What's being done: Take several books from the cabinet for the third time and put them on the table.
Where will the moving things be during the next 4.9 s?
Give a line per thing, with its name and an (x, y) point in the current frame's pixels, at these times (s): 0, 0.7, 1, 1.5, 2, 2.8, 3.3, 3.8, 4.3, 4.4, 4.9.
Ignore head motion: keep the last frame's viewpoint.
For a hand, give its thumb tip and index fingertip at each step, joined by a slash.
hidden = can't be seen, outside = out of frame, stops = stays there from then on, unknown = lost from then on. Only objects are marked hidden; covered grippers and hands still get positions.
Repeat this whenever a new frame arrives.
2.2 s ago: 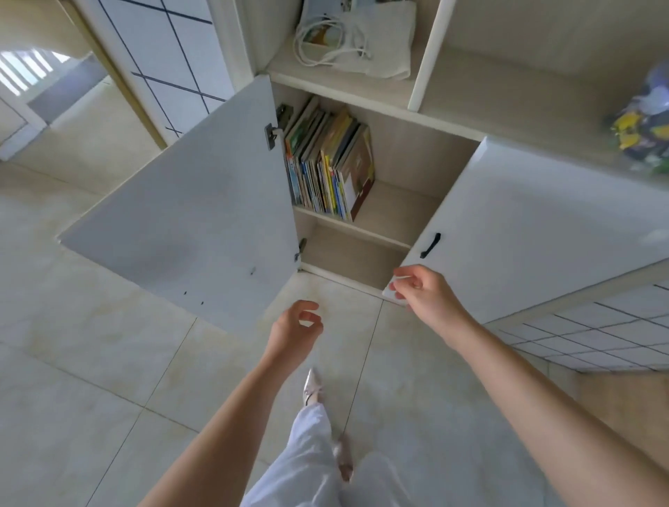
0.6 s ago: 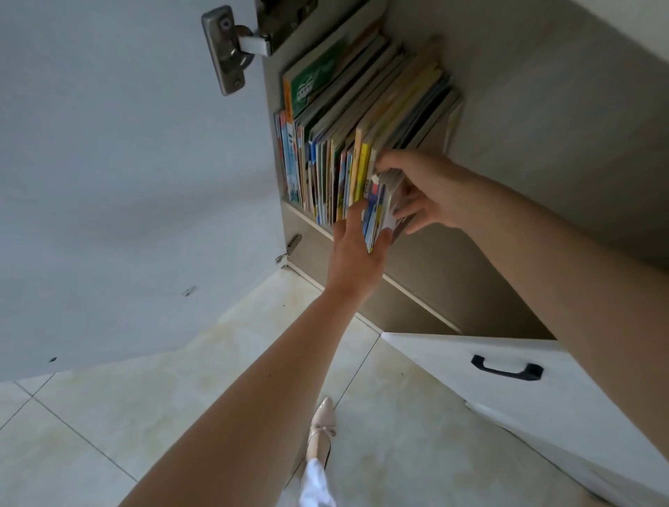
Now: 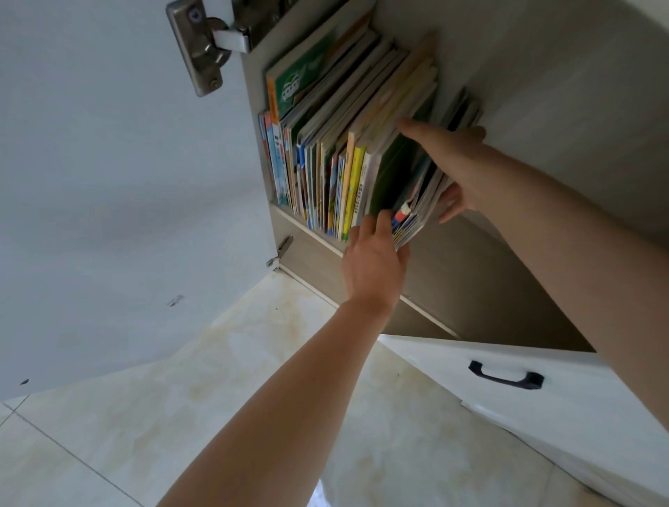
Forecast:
bunch of books with brown frog cover: (430, 176) (426, 173) (416, 168) (432, 171) (410, 245) (385, 245) (378, 254) (372, 270) outside outside hidden
left hand: (405, 241)/(389, 210) (410, 247)/(390, 209) (404, 246)/(376, 201) (411, 242)/(392, 187) (375, 324)/(368, 265) (344, 302)/(334, 256) (339, 295)/(332, 254) (311, 315)/(311, 276) outside unknown
right hand: (395, 120)/(450, 139) (378, 134)/(412, 153) (417, 156)/(416, 156) (409, 157)/(441, 145) (393, 249)/(431, 233) (452, 247)/(436, 242) (408, 273)/(406, 234) (413, 303)/(416, 273) outside outside unknown

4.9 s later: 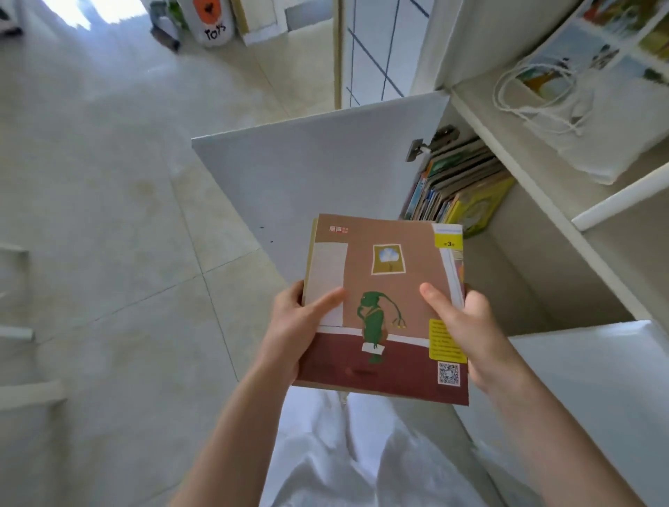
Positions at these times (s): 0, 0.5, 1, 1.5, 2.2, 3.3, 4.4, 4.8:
bunch of books with brown frog cover: (385, 308) (226, 400) outside outside outside outside outside outside
left hand: (346, 291)/(335, 284) (185, 397)/(176, 393) outside outside outside outside outside outside
right hand: (422, 283)/(434, 290) (254, 344)/(274, 314) outside outside outside outside outside outside

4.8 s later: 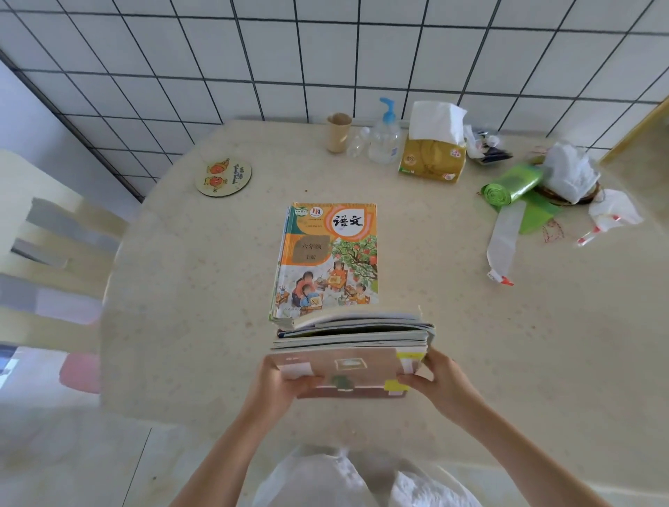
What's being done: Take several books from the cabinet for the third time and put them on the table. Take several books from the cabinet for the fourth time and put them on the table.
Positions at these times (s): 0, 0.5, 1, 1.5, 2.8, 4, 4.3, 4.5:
bunch of books with brown frog cover: (351, 355) (331, 269) (325, 260) (319, 252) (327, 262) hidden hidden hidden
left hand: (334, 379)/(325, 356) (299, 271)/(276, 256) (296, 257)/(281, 246) (295, 250)/(281, 242) (375, 335)/(385, 320) outside outside unknown
right hand: (397, 379)/(399, 354) (374, 268)/(373, 268) (361, 259)/(362, 265) (354, 261)/(364, 256) (432, 356)/(432, 333) outside unknown

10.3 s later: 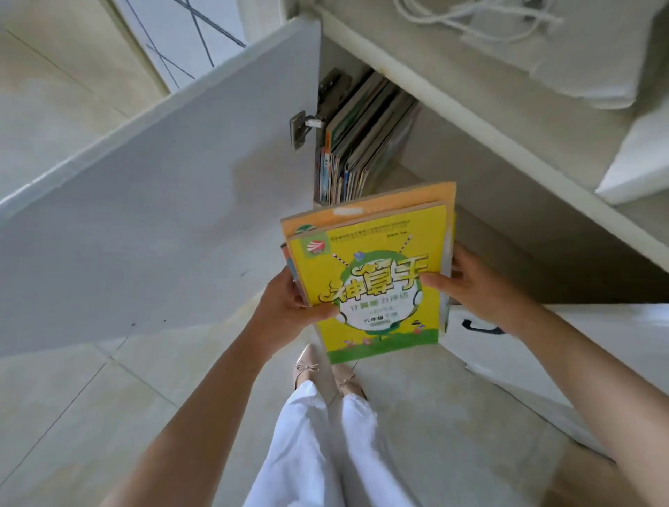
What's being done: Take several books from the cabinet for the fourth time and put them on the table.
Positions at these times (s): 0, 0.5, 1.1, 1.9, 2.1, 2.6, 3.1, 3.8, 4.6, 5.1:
bunch of books with yellow cover: (373, 277) (358, 353) outside outside outside outside hidden hidden hidden outside
left hand: (334, 318)/(327, 274) (303, 415)/(286, 392) outside unknown
right hand: (423, 278)/(417, 249) (432, 348)/(424, 333) outside unknown

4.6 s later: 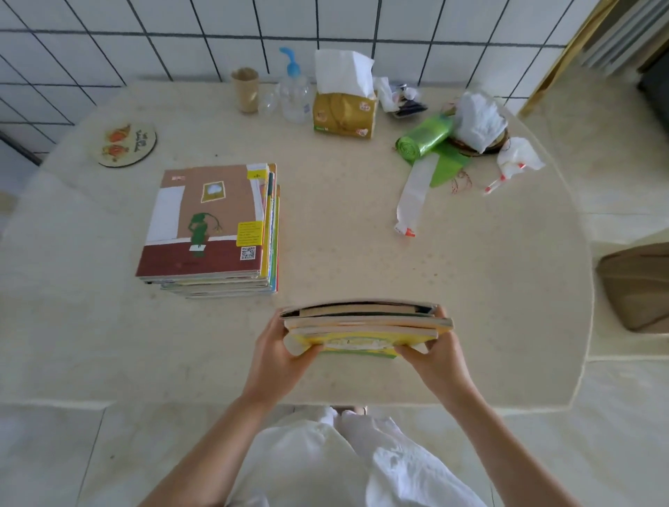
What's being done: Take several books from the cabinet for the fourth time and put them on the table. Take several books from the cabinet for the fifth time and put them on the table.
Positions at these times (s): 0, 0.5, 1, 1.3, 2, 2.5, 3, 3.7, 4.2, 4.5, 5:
bunch of books with yellow cover: (364, 326) (366, 324) (364, 258) (347, 250) (332, 252) (325, 246) (325, 246) (325, 246) hidden hidden hidden
left hand: (321, 345)/(310, 318) (327, 343)/(314, 319) (333, 272)/(310, 245) (319, 247)/(309, 236) (313, 252)/(289, 233) (326, 277)/(315, 248) (376, 325)/(385, 314) outside outside outside unknown
right hand: (400, 349)/(410, 312) (401, 349)/(407, 318) (406, 265)/(407, 252) (381, 243)/(380, 238) (373, 257)/(370, 246) (388, 280)/(392, 265) (428, 350)/(431, 331) outside outside outside unknown

